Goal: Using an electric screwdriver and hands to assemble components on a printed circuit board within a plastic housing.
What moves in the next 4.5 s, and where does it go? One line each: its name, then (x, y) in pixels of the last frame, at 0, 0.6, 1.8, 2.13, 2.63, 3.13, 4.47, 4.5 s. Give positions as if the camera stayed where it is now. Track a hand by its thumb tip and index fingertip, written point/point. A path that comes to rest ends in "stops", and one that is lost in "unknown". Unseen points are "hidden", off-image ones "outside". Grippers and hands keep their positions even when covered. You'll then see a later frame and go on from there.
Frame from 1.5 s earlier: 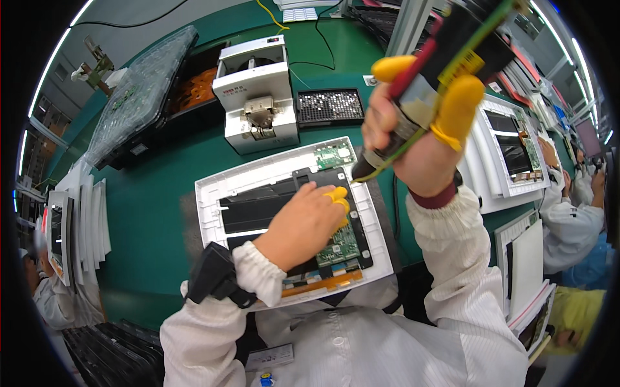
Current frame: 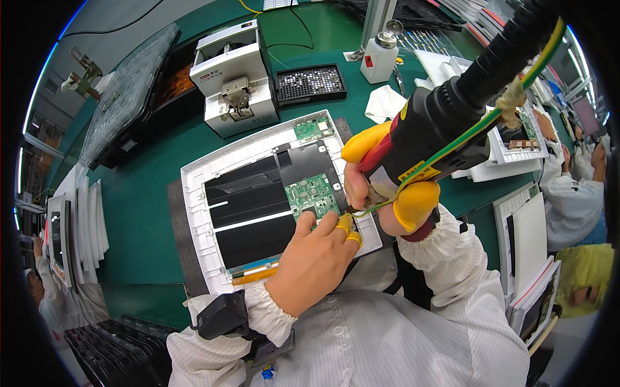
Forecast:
black and red electric screwdriver: (415, 147) (405, 154) (380, 128) (391, 141) (406, 66) (216, 16) (222, 16) (221, 17)
left hand: (342, 254)/(343, 250) (344, 253)/(344, 249) (337, 251)/(340, 246) (338, 253)/(340, 247) (340, 280)/(343, 272) (321, 303)/(320, 296) (313, 294)/(314, 283) (313, 294)/(314, 284)
right hand: (428, 161)/(348, 164) (433, 181)/(339, 159) (379, 153)/(344, 132) (388, 168)/(345, 145) (458, 64)/(361, 36) (205, 10)/(200, 12) (194, 26)/(198, 26) (190, 32)/(197, 31)

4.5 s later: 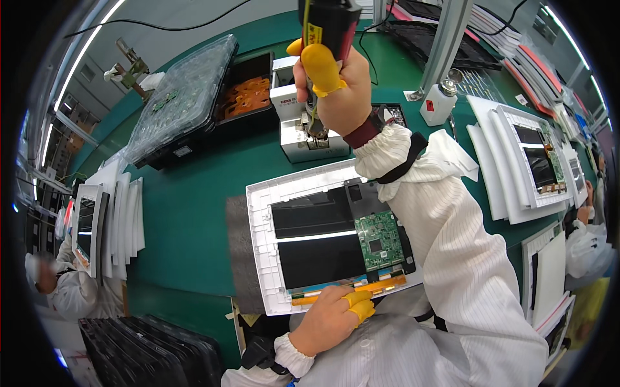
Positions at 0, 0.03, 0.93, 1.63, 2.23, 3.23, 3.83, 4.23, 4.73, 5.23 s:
black and red electric screwdriver: (325, 48) (321, 49) (473, 126) (315, 49) (335, 51) (501, 242) (481, 248) (479, 261) (471, 251) (473, 253)
left hand: (361, 317)/(366, 307) (362, 317)/(365, 307) (357, 305)/(362, 296) (359, 314)/(371, 302) (361, 311)/(369, 300) (382, 290)/(384, 286) (365, 289)/(373, 284) (373, 287)/(376, 285) unknown
right hand: (301, 54)/(294, 51) (294, 57)/(291, 55) (474, 123)/(425, 110) (297, 48)/(287, 54) (321, 55)/(301, 69) (497, 260)/(457, 226) (489, 277)/(431, 217) (453, 303)/(439, 235) (449, 278)/(435, 227) (498, 271)/(436, 234)

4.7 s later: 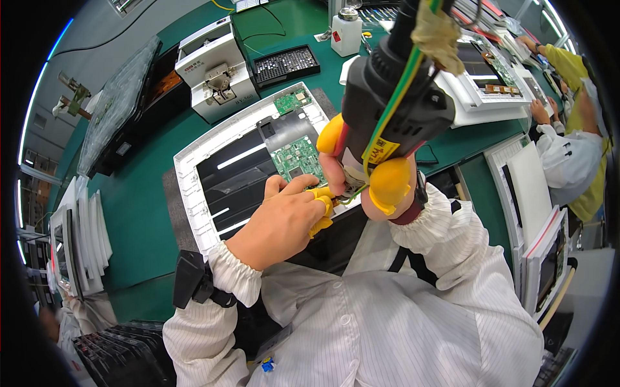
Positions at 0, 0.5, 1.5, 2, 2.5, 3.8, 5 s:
black and red electric screwdriver: (380, 131) (392, 139) (338, 138) (383, 113) (382, 115) (367, 94) (414, 133)
right hand: (351, 162)/(329, 120) (428, 147)/(346, 137) (332, 163)/(310, 134) (437, 142)/(329, 110) (448, 139)/(323, 97) (441, 96)/(320, 82) (485, 177)/(356, 98)

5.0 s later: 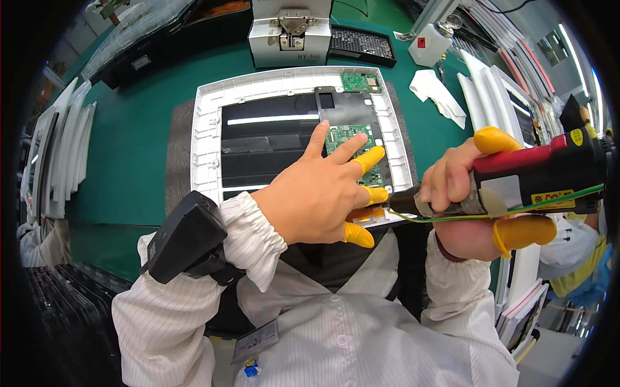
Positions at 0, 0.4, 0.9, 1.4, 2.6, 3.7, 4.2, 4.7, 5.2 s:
black and red electric screwdriver: (518, 182) (521, 180) (522, 196) (518, 192) (515, 211) (537, 166) (583, 166) (596, 169) (577, 169)
left hand: (347, 221)/(363, 199) (349, 218)/(361, 199) (352, 219)/(363, 201) (361, 227)/(375, 198) (359, 228)/(373, 199) (363, 223)/(373, 202) (375, 201)/(384, 182) (362, 185)/(373, 173) (377, 205)/(381, 188)
right hand: (552, 243)/(477, 120) (567, 225)/(492, 117) (558, 251)/(486, 155) (569, 229)/(490, 185) (542, 243)/(482, 218) (587, 192)/(523, 166) unknown

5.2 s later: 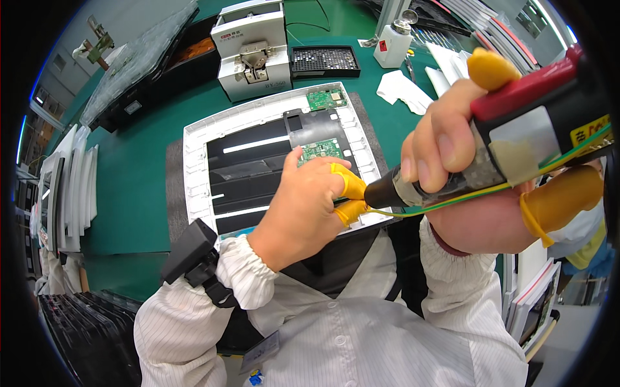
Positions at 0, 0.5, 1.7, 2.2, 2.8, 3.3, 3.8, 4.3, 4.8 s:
black and red electric screwdriver: (518, 135) (503, 132) (468, 160) (458, 171) (503, 124) (478, 95) (427, 72) (481, 92) (451, 95)
left hand: (352, 212)/(352, 196) (341, 215)/(348, 186) (326, 230)/(325, 219) (323, 233)/(322, 219) (332, 235)/(323, 215) (332, 238)/(336, 218) (335, 206)/(333, 179) (316, 196)/(325, 184) (316, 198)/(323, 183)
right hand: (602, 184)/(478, 111) (568, 181)/(457, 140) (535, 201)/(422, 122) (521, 204)/(404, 137) (560, 163)/(457, 74) (538, 135)/(435, 59) (456, 91)/(395, 70) (529, 136)/(431, 58) (507, 129)/(401, 65)

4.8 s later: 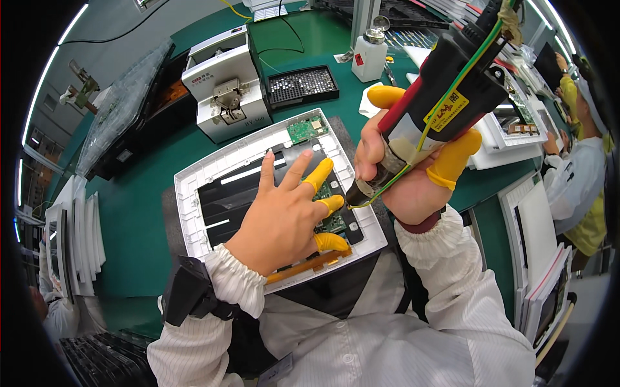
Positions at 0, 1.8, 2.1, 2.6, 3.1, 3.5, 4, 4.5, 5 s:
black and red electric screwdriver: (426, 114) (391, 102) (427, 66) (389, 54) (360, 44) (350, 51) (339, 52) (337, 49) (331, 50)
left hand: (308, 232)/(313, 217) (302, 234)/(312, 218) (326, 244)/(322, 225) (307, 215)/(299, 185) (298, 197)/(293, 180) (303, 201)/(288, 183) (297, 202)/(297, 177) (297, 201)/(289, 185) (297, 202)/(297, 177)
right hand: (494, 142)/(370, 89) (435, 140)/(336, 102) (497, 95)/(383, 44) (424, 63)/(356, 67) (390, 45)/(329, 59) (400, 58)/(312, 42) (355, 50)/(314, 64) (334, 56)/(308, 72) (318, 62)/(304, 55)

